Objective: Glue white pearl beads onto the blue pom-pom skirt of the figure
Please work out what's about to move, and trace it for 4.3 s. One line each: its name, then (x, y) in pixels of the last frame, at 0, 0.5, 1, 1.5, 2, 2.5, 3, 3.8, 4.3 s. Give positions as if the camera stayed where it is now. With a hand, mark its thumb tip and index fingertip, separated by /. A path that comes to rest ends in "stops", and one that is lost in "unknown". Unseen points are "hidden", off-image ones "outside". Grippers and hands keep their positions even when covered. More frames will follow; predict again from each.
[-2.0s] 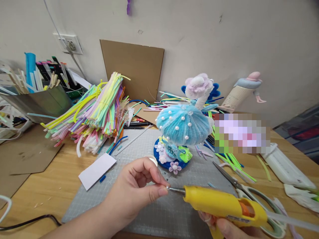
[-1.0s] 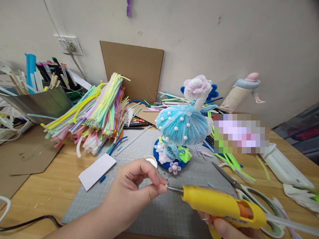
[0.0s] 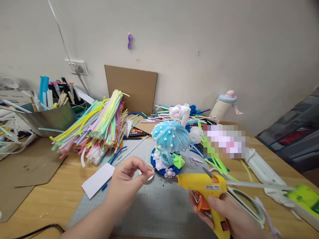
yellow hot glue gun: (207, 189) (201, 203) stops
single white pearl bead: (154, 172) (146, 167) (151, 166) (152, 160) (157, 161) hidden hidden hidden hidden
blue pipe-cleaner figure on round base: (169, 143) (169, 143) (168, 145) (167, 150) (168, 151) stops
left hand: (153, 170)/(145, 173) (146, 167)/(138, 168) (152, 164)/(142, 164) (148, 163)/(146, 167) (150, 165)/(157, 169) (151, 164)/(156, 166) (152, 162)/(157, 163) (150, 160)/(157, 159) (152, 159)/(159, 160)
right hand: (204, 197)/(195, 206) (199, 206)/(213, 224) (176, 149)/(179, 120) (175, 146)/(171, 131) (174, 149)/(173, 134) (174, 149)/(174, 132) stops

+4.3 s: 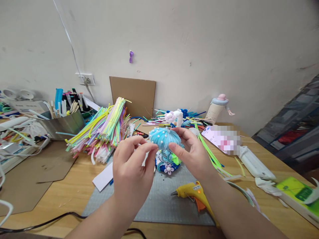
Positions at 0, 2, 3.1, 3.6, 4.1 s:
blue pipe-cleaner figure on round base: (166, 145) (170, 142) stops
left hand: (151, 149)/(156, 148) (154, 143)/(153, 143) (137, 146)/(136, 142) (141, 148)/(140, 145) (143, 150)/(142, 148)
right hand: (167, 142)/(170, 131) (185, 142)/(180, 144) unknown

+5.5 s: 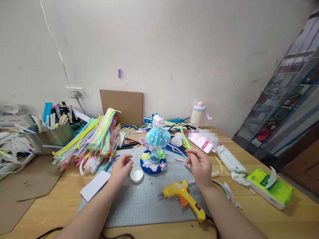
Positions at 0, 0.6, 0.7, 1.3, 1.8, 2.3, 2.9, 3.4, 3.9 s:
right hand: (191, 153)/(186, 152) (190, 150)/(186, 152) (189, 150)/(186, 152) (186, 151)/(184, 152) (186, 151)/(183, 153) (185, 151)/(183, 152) (184, 151)/(181, 153) (181, 152)/(179, 152) (176, 150)/(172, 150)

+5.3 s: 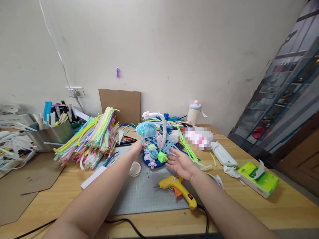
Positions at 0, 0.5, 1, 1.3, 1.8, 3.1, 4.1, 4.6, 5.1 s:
clear bag of pearl beads: (120, 136) (120, 136) (120, 135) (118, 130) (108, 148) (117, 189) (130, 192) (128, 196) (128, 202)
right hand: (170, 148)/(166, 149) (175, 156)/(173, 153) (198, 171)/(192, 159) (195, 164)/(187, 155) (193, 141)/(192, 134) (139, 171)/(141, 175) (135, 188)/(131, 179) (139, 187)/(134, 199) (133, 205)/(119, 205)

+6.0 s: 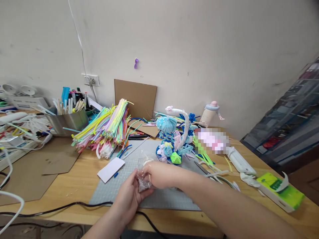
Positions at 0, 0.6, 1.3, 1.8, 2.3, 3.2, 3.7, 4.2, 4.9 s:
clear bag of pearl beads: (145, 178) (139, 175) (107, 163) (105, 164) (109, 165) (136, 175) (140, 186) (142, 190) (131, 132)
handful of white pearl beads: hidden hidden (154, 160) (152, 160) (149, 164) stops
left hand: (142, 170)/(148, 169) (133, 167)/(138, 166) (103, 160)/(108, 156) (101, 160)/(106, 156) (104, 161)/(109, 156) (125, 163)/(125, 156) (122, 160)/(123, 167) (134, 175)/(130, 174) (130, 125)/(125, 117)

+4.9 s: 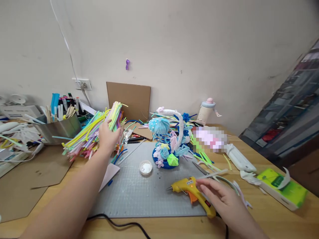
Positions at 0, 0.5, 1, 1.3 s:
yellow hot glue gun: (191, 189) (188, 186) (224, 187) (217, 159)
small round white lid: (146, 168) (146, 168) (153, 176) (153, 177)
handful of white pearl beads: (146, 169) (146, 169) (153, 177) (153, 178)
left hand: (123, 129)/(118, 121) (148, 176)/(149, 159) (153, 185)/(157, 165) (150, 152)/(149, 147)
right hand: (201, 185)/(196, 185) (197, 197)/(191, 190) (208, 201)/(216, 207) (204, 168)/(204, 160)

